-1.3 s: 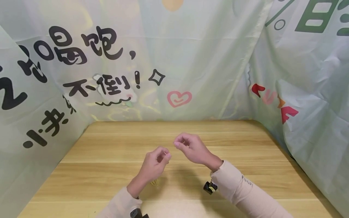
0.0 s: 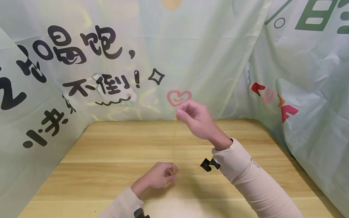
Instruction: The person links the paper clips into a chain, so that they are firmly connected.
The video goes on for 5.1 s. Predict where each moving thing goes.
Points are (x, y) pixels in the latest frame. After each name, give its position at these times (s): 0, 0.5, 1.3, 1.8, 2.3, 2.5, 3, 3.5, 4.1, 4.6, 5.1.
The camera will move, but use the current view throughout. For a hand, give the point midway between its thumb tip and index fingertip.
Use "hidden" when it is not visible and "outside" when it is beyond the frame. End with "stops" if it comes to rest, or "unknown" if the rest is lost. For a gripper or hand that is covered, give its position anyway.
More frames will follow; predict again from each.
yellow paper clip chain: (174, 145) (177, 143) (182, 158) (181, 166) (178, 168) (177, 168) (175, 165) (175, 164) (173, 160) stops
left hand: (180, 178) (172, 172) (158, 163) (158, 162) (164, 158) (167, 156) (167, 152) (170, 152) (171, 149) (173, 149) (174, 150)
right hand: (180, 114) (191, 110) (205, 127) (201, 135) (192, 140) (188, 141) (184, 142) (181, 144) (177, 145) stops

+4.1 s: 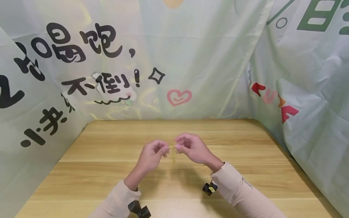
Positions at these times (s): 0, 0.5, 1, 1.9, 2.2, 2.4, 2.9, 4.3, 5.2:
yellow paper clip chain: (173, 160) (173, 160) (174, 159) (175, 159) (173, 156) (170, 154) (171, 157) (173, 148) (176, 143)
right hand: (177, 145) (176, 146) (177, 147) (180, 147) (180, 145) (180, 144) (174, 153) (187, 147) (191, 146)

